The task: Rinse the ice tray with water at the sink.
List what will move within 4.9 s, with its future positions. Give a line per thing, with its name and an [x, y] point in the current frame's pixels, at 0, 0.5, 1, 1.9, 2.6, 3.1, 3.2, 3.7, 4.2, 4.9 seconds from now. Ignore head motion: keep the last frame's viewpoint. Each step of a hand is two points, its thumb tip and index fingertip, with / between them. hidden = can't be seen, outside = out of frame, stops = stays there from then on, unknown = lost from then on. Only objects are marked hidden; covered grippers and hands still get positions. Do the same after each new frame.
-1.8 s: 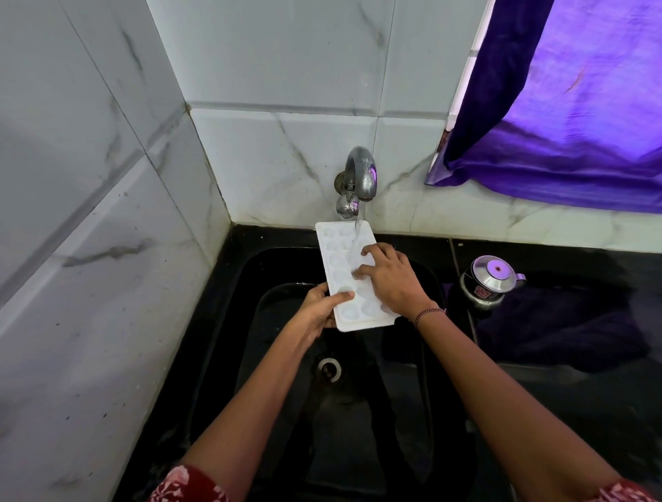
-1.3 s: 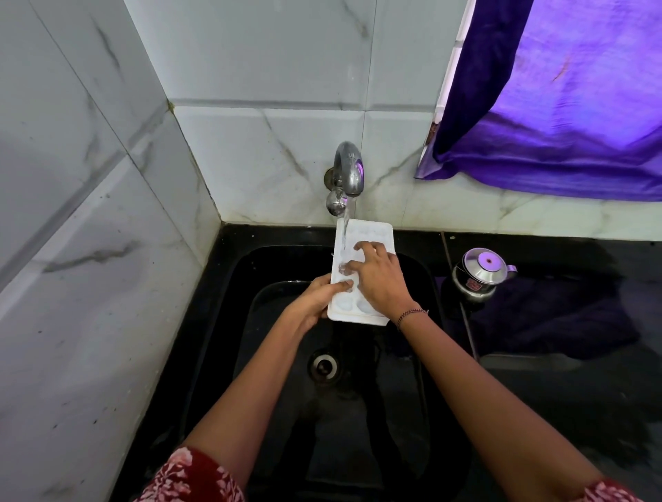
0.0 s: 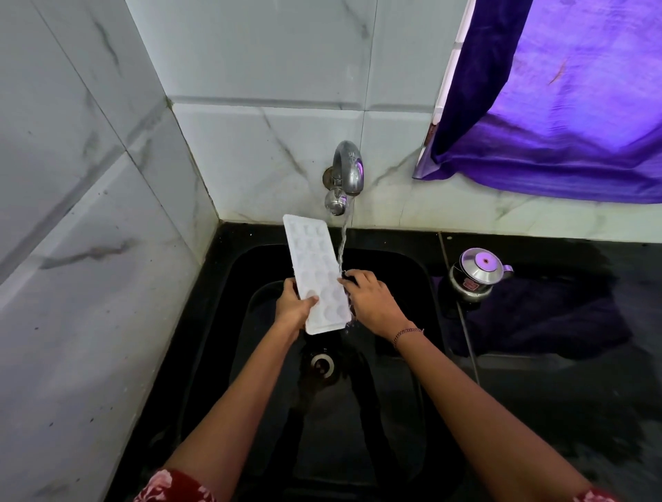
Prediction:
white ice cube tray: [317, 272] [327, 297] [325, 303] [346, 293] [345, 290] [349, 278] [350, 275] [353, 282] [345, 292] [326, 292]
left hand: [316, 296]/[303, 282] [321, 317]/[310, 303] [317, 322]/[310, 311] [334, 312]/[329, 295] [335, 303]/[329, 287] [337, 289]/[335, 275] [338, 284]/[337, 270] [335, 289]/[339, 277] [330, 304]/[327, 287] [315, 307]/[305, 282]
right hand: [351, 298]/[340, 274] [359, 296]/[344, 278] [344, 292]/[336, 280] [349, 279]/[346, 270] [337, 283]/[343, 276] [347, 270]/[335, 257] [347, 267]/[332, 252] [346, 273]/[335, 257] [329, 283]/[330, 268] [342, 288]/[344, 274]

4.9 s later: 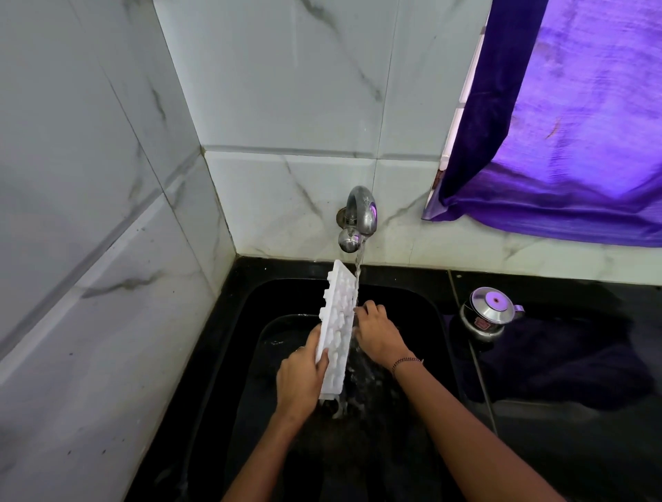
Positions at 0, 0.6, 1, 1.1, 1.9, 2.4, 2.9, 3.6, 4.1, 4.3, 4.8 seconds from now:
white ice cube tray: [338, 327] [337, 352] [339, 351] [339, 346] [349, 340] [357, 337] [357, 339] [369, 344] [366, 352] [366, 355] [360, 363]
left hand: [328, 342]/[318, 317] [320, 365]/[319, 348] [317, 362]/[317, 347] [316, 358]/[316, 344] [324, 348]/[327, 336] [331, 344]/[334, 332] [331, 344]/[336, 335] [341, 345]/[346, 335] [339, 355]/[344, 347] [338, 358]/[343, 348] [333, 365]/[338, 356]
right hand: [353, 324]/[355, 310] [357, 333]/[350, 317] [360, 326]/[353, 312] [359, 323]/[352, 306] [354, 313]/[352, 301] [356, 313]/[358, 299] [361, 309]/[357, 298] [353, 304]/[355, 301] [346, 320]/[353, 308] [345, 309]/[358, 296] [341, 312]/[346, 304]

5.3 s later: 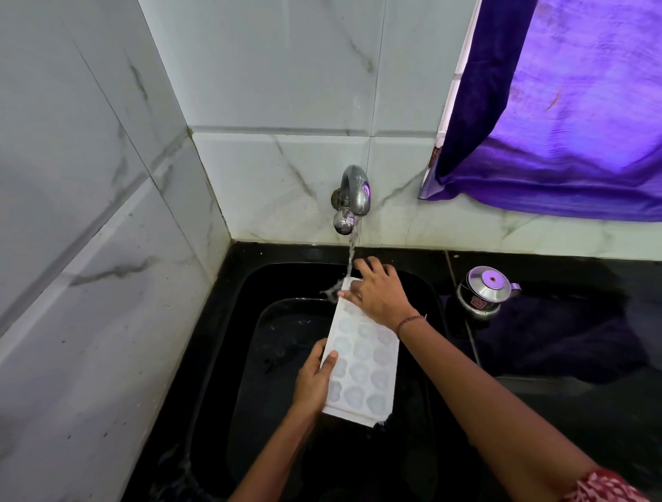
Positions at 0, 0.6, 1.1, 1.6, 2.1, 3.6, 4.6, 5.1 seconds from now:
white ice cube tray: [363, 350] [356, 347] [343, 346] [343, 342] [349, 336] [339, 294] [336, 312] [345, 312]
left hand: [335, 351]/[341, 343] [330, 349]/[335, 340] [316, 351]/[321, 341] [317, 346]/[321, 338] [323, 345]/[326, 333] [303, 297]/[318, 296] [310, 308]/[321, 312] [339, 278]/[339, 277]
right hand: [342, 290]/[352, 290] [343, 296]/[347, 289] [345, 298]/[345, 289] [346, 295]/[344, 283] [353, 292]/[354, 281] [314, 368]/[312, 323] [320, 356]/[313, 317] [348, 287]/[355, 279]

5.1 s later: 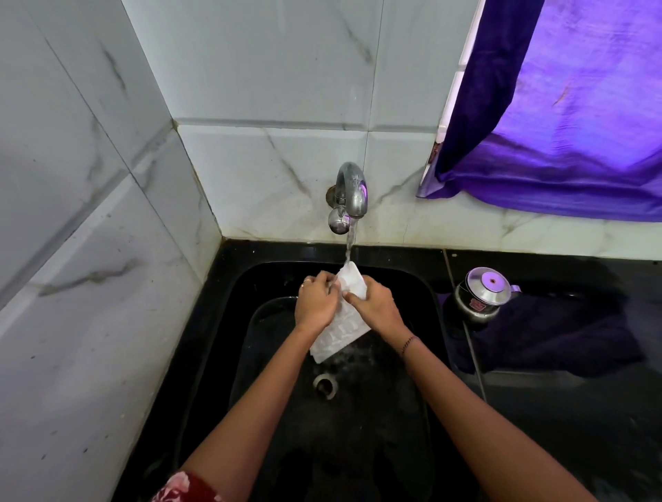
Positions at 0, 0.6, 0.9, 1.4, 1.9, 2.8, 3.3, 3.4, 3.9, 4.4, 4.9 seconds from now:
white ice cube tray: [339, 316] [325, 311] [326, 308] [343, 297] [344, 299] [325, 310] [320, 302] [319, 300] [320, 311] [335, 328] [339, 320]
left hand: [333, 280]/[333, 279] [277, 331]/[288, 336] [285, 346]/[293, 340] [315, 341]/[318, 328] [319, 340]/[319, 328] [307, 356]/[305, 342] [309, 352]/[310, 339] [311, 352]/[315, 342] [312, 361]/[310, 347] [312, 377]/[310, 361] [294, 361]/[289, 345]
right hand: [343, 290]/[350, 281] [344, 273]/[360, 261] [352, 263]/[362, 253] [316, 317]/[337, 286] [332, 312]/[341, 308] [348, 287]/[350, 261] [313, 379]/[312, 340] [315, 394]/[310, 352] [340, 340]/[348, 299] [369, 253]/[377, 260] [388, 279]/[387, 282]

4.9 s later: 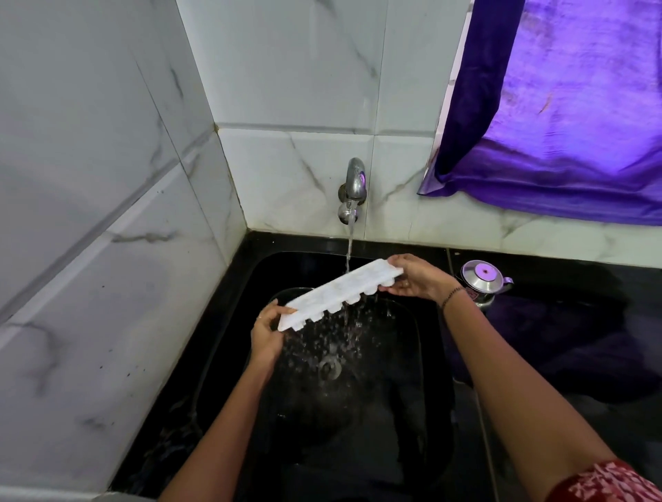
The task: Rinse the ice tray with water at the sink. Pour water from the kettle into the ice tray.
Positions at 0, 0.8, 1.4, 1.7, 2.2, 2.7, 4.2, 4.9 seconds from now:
white ice cube tray: [340, 294] [348, 291] [342, 276] [327, 274] [331, 274] [329, 290] [505, 348] [506, 346]
left hand: [300, 327]/[296, 311] [299, 295]/[304, 291] [296, 280]/[299, 274] [281, 274]/[283, 268] [281, 276]/[280, 268] [282, 284]/[275, 281] [439, 339]/[437, 330] [457, 274]/[448, 275]
right hand: [386, 260]/[386, 265] [350, 209]/[355, 221] [342, 215]/[345, 222] [372, 258]/[379, 262] [382, 287]/[391, 282] [384, 299]/[393, 292] [572, 359]/[570, 356] [505, 269]/[506, 276]

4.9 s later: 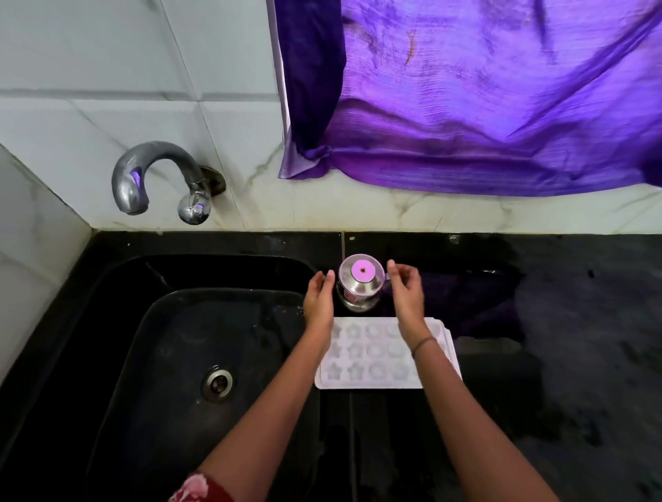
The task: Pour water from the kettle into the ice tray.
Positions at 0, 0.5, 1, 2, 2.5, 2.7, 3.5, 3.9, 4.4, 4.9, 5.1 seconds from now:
small steel kettle: [361, 283] [365, 274] [378, 295] [386, 317] [375, 318] [377, 316] [400, 316] [402, 319] [407, 318] [423, 322] [427, 323]
left hand: [333, 275]/[329, 274] [343, 255]/[353, 259] [350, 277]/[359, 274] [322, 372]/[318, 330] [322, 371]/[316, 332] [321, 367]/[314, 333] [320, 372]/[312, 332] stops
right hand: [387, 263]/[389, 270] [380, 256]/[387, 274] [397, 267]/[414, 296] [397, 284]/[419, 314] [383, 283]/[400, 313] [384, 282]/[398, 311] [417, 283]/[432, 314] [415, 285]/[431, 318] [422, 284]/[432, 314] [443, 291]/[456, 324] [447, 292]/[461, 323]

